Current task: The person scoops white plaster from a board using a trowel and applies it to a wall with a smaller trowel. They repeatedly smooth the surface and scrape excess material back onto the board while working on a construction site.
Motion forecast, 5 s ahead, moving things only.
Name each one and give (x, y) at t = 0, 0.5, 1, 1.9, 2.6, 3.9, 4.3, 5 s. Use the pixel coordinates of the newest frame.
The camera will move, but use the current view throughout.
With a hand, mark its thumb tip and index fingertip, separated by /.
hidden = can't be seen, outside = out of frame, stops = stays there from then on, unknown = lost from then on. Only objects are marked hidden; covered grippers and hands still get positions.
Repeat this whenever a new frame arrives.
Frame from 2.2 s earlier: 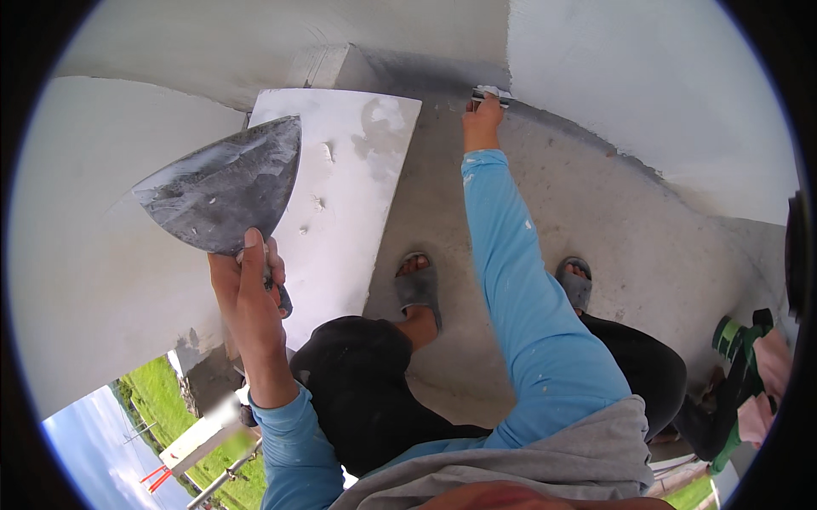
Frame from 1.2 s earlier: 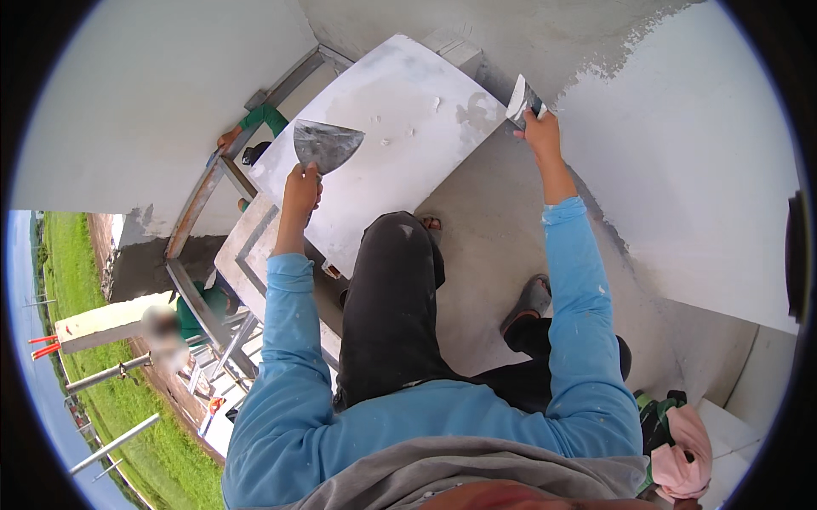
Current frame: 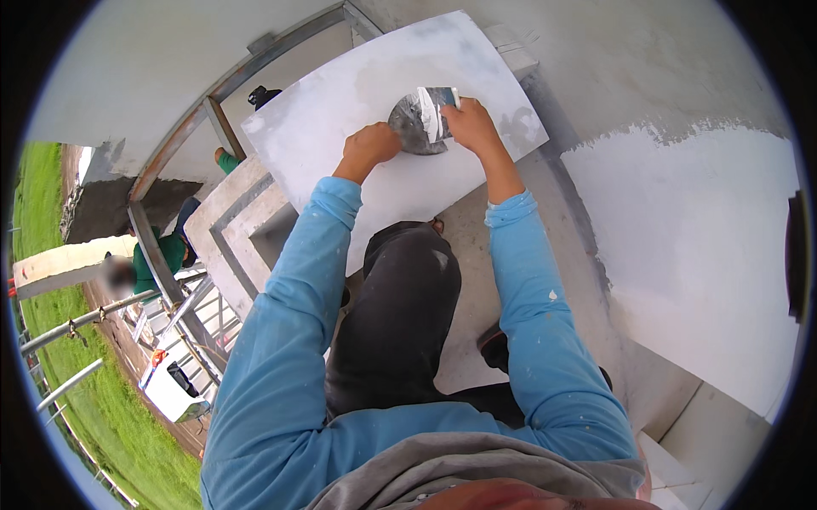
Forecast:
wide triangular putty knife with dark handle: (414, 125) (379, 125) (399, 139) (284, 121) (284, 121) (406, 125) (480, 124) (557, 136)
small rectangular steel scraper with blue strip: (440, 110) (472, 102) (438, 140) (401, 171) (399, 157) (515, 144) (511, 182) (591, 201)
left hand: (391, 137)/(385, 141) (363, 135)/(360, 153) (380, 147)/(384, 162) (298, 134)/(278, 148) (299, 136)/(278, 150) (389, 143)/(385, 158) (461, 135)/(449, 145) (514, 126)/(546, 122)
right hand: (446, 109)/(447, 116) (492, 102)/(480, 99) (447, 154)/(429, 124) (422, 174)/(410, 168) (429, 146)/(412, 141) (530, 168)/(519, 139) (513, 192)/(522, 166) (604, 215)/(601, 198)

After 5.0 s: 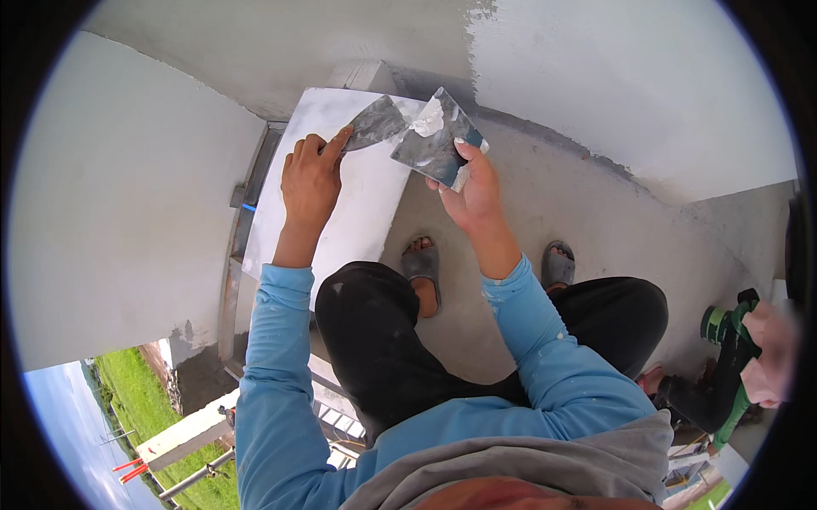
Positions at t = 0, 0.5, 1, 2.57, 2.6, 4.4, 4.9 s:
wide triangular putty knife with dark handle: (371, 126) (420, 164) (399, 158) (396, 154) (394, 154) (398, 154) (397, 142)
small rectangular steel scraper with blue strip: (439, 140) (482, 127) (471, 109) (480, 111) (479, 107) (509, 46) (529, 71)
left hand: (335, 156)/(348, 131) (402, 188)/(394, 186) (386, 183)/(382, 171) (378, 182)/(371, 175) (377, 183)/(370, 176) (380, 183)/(376, 175) (381, 165)/(374, 170)
right hand: (463, 139)/(451, 128) (479, 128)/(482, 127) (473, 101)/(479, 106) (479, 104)/(484, 105) (475, 99)/(481, 101) (476, 47)/(479, 43) unknown

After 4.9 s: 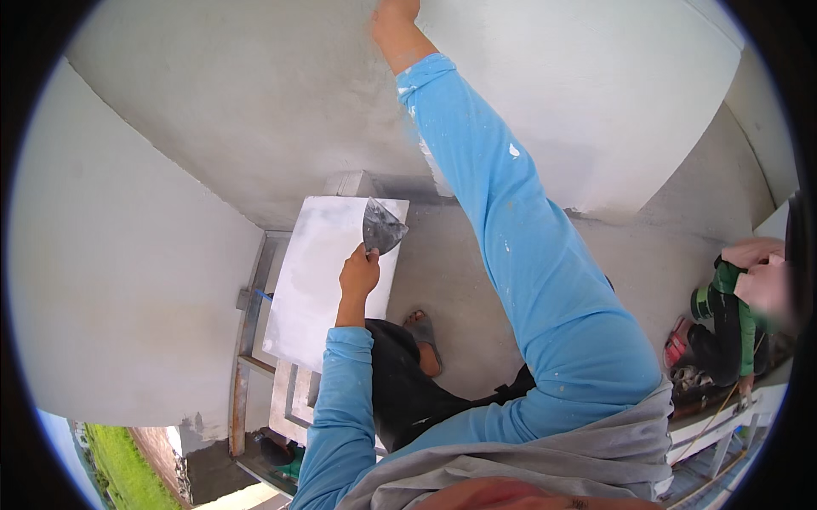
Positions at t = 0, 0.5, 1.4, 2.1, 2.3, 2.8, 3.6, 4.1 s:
wide triangular putty knife with dark handle: (380, 229) (437, 207) (463, 212) (474, 223) (464, 223) (470, 218) (475, 208) (479, 202)
small rectangular steel scraper with blue strip: (458, 158) (480, 209) (583, 157) outside (618, 26) outside (579, 171) (553, 221)
left hand: (372, 247)/(367, 252) (414, 215)/(425, 240) (439, 234)/(448, 214) (457, 245)/(464, 226) (450, 243)/(456, 224) (455, 242)/(453, 228) (463, 220)/(468, 243) (481, 240)/(483, 226)
right hand: (385, 1)/outside (494, 209)/(459, 191) (602, 165)/(588, 148) outside (623, 38)/(605, 11) outside (601, 186)/(587, 172) (564, 237)/(558, 227)

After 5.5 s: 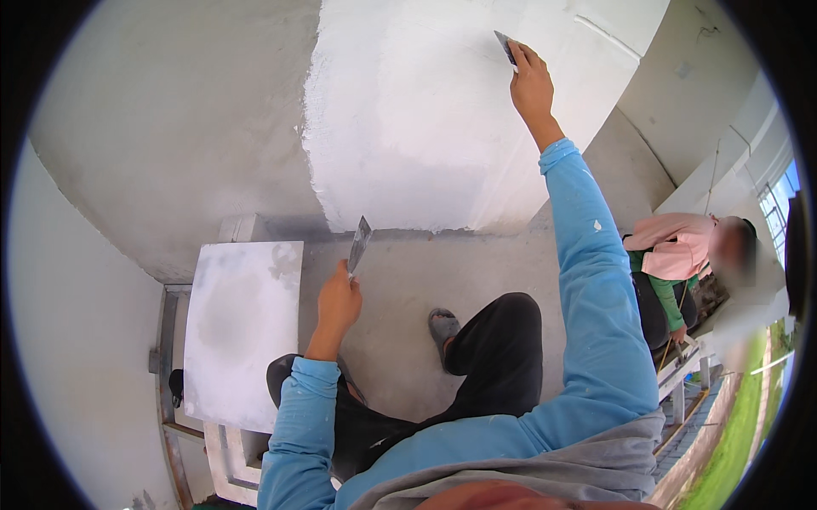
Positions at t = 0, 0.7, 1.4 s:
wide triangular putty knife with dark handle: (359, 245) (368, 243) (164, 313)
small rectangular steel scraper with blue strip: (508, 50) (511, 49) (292, 299)
left hand: (355, 280)/(347, 262) (363, 285)/(339, 272) (181, 317)/(176, 328)
right hand: (519, 67)/(511, 43) (501, 66)/(498, 46) (307, 293)/(301, 299)

